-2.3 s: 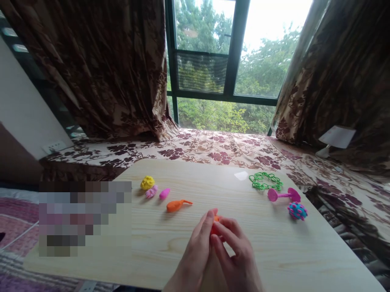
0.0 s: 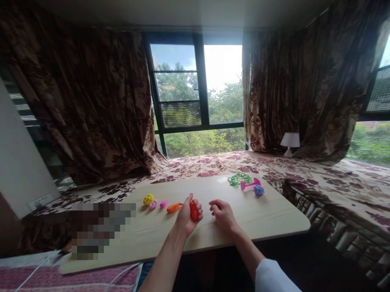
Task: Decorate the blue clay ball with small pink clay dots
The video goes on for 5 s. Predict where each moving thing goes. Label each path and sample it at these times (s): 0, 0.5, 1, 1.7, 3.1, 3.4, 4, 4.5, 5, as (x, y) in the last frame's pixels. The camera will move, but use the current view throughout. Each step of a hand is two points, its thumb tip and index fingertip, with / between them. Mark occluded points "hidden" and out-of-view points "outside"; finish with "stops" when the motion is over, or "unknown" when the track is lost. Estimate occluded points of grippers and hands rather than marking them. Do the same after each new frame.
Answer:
orange clay lump: (194, 211) (207, 215) (205, 213) (202, 210) (206, 216) (207, 218) (210, 217) hidden hidden
left hand: (195, 196)/(200, 197) (208, 203)/(212, 198) (189, 207)/(197, 193) (194, 202)/(201, 190) (210, 219)/(212, 220) unknown
right hand: (214, 206)/(208, 205) (208, 203)/(209, 192) (193, 210)/(194, 193) (201, 201)/(201, 187) (195, 197)/(194, 192) (192, 203)/(192, 199) (219, 215)/(215, 213) (200, 208)/(202, 199) (200, 207)/(203, 199)

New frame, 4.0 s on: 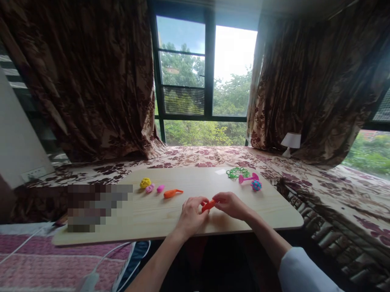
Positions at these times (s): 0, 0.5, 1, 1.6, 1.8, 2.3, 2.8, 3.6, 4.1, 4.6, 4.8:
orange clay lump: (208, 206) hidden hidden hidden hidden hidden hidden hidden (210, 217) (208, 199) (207, 200)
left hand: (209, 210)/(211, 204) (193, 206)/(196, 201) (184, 203)/(186, 203) (185, 202)/(186, 204) (184, 202)/(186, 206) (184, 203)/(186, 206) (184, 204)/(187, 206) (184, 203)/(187, 207) (183, 204)/(186, 207) (204, 209)/(204, 205) (205, 208)/(204, 208)
right hand: (217, 205)/(213, 202) (199, 196)/(201, 187) (198, 195)/(201, 188) (197, 196)/(201, 188) (199, 207)/(201, 198) (195, 195)/(199, 189) (199, 214)/(200, 202) (195, 196)/(198, 189) (215, 226)/(206, 212) (207, 199)/(204, 194) (206, 201)/(203, 197)

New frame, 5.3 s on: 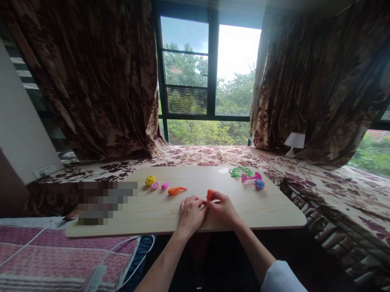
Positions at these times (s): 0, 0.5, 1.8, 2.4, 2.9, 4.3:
orange clay lump: (209, 197) (208, 198) (209, 199) (207, 201) (202, 204) (206, 203)
left hand: (208, 205)/(207, 206) (208, 205)/(208, 205) (209, 198)/(210, 198) (209, 200)/(211, 194) (208, 201)/(209, 202) (207, 201)/(209, 200)
right hand: (209, 201)/(207, 200) (210, 202)/(206, 198) (213, 200)/(208, 194) (217, 199)/(208, 189) (196, 191)/(194, 181) (197, 184)/(196, 180)

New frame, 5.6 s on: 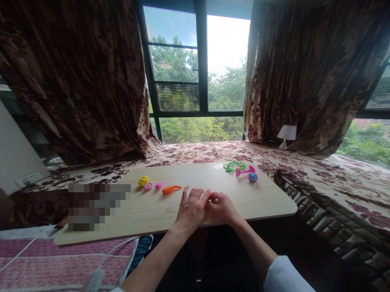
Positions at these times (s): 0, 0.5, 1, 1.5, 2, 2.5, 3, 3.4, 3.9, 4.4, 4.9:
orange clay lump: (210, 197) (209, 198) (206, 198) (204, 195) (202, 200) (200, 202) hidden hidden hidden hidden hidden
left hand: (205, 200)/(212, 191) (203, 200)/(211, 188) (204, 194)/(207, 187) (206, 192)/(206, 192) (200, 202)/(199, 199) (198, 204)/(198, 198) (172, 207)/(177, 202) (174, 210)/(178, 206) stops
right hand: (209, 202)/(205, 203) (209, 202)/(205, 202) (209, 202)/(205, 201) (208, 202)/(204, 198) (209, 203)/(205, 192) (207, 197)/(202, 188) (189, 211)/(189, 200) (189, 202)/(188, 194) (187, 192)/(190, 184) (185, 192)/(189, 184) (184, 202)/(187, 192)

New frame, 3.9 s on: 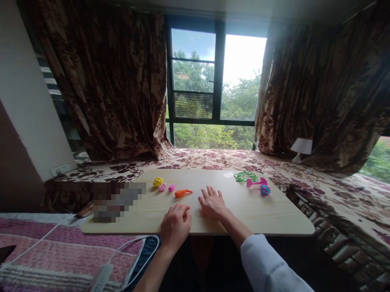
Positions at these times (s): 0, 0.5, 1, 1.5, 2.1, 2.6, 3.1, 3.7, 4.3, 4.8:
left hand: (188, 212)/(192, 210) (188, 212)/(191, 210) (188, 212)/(192, 211) (187, 211)/(190, 209) (205, 201)/(208, 193) (207, 201)/(209, 199) (208, 201)/(208, 197) (209, 203)/(210, 203) stops
right hand: (200, 197)/(202, 189) (198, 196)/(201, 189) (197, 206)/(199, 196) (195, 223)/(196, 208) (217, 193)/(217, 190) (215, 192)/(205, 189) (217, 202)/(201, 190) (216, 206)/(201, 192) (215, 209)/(202, 189) (215, 210)/(208, 205)

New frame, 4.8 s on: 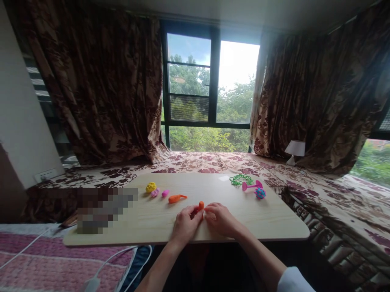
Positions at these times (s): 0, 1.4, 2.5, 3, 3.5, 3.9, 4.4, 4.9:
orange clay lump: (201, 208) (200, 210) (202, 211) (202, 210) (198, 224) (204, 220) (207, 222) (207, 210)
left hand: (203, 210)/(204, 208) (199, 216)/(200, 218) (201, 217)/(200, 216) (203, 215)/(202, 214) (195, 218)/(204, 219) (200, 234)/(201, 221) (201, 236)/(201, 223) (209, 214)/(210, 204)
right hand: (210, 216)/(203, 211) (203, 217)/(201, 215) (206, 216)/(204, 216) (204, 214)/(202, 213) (202, 238)/(196, 221) (207, 237)/(205, 219) (211, 238)/(207, 227) (211, 189)/(205, 181)

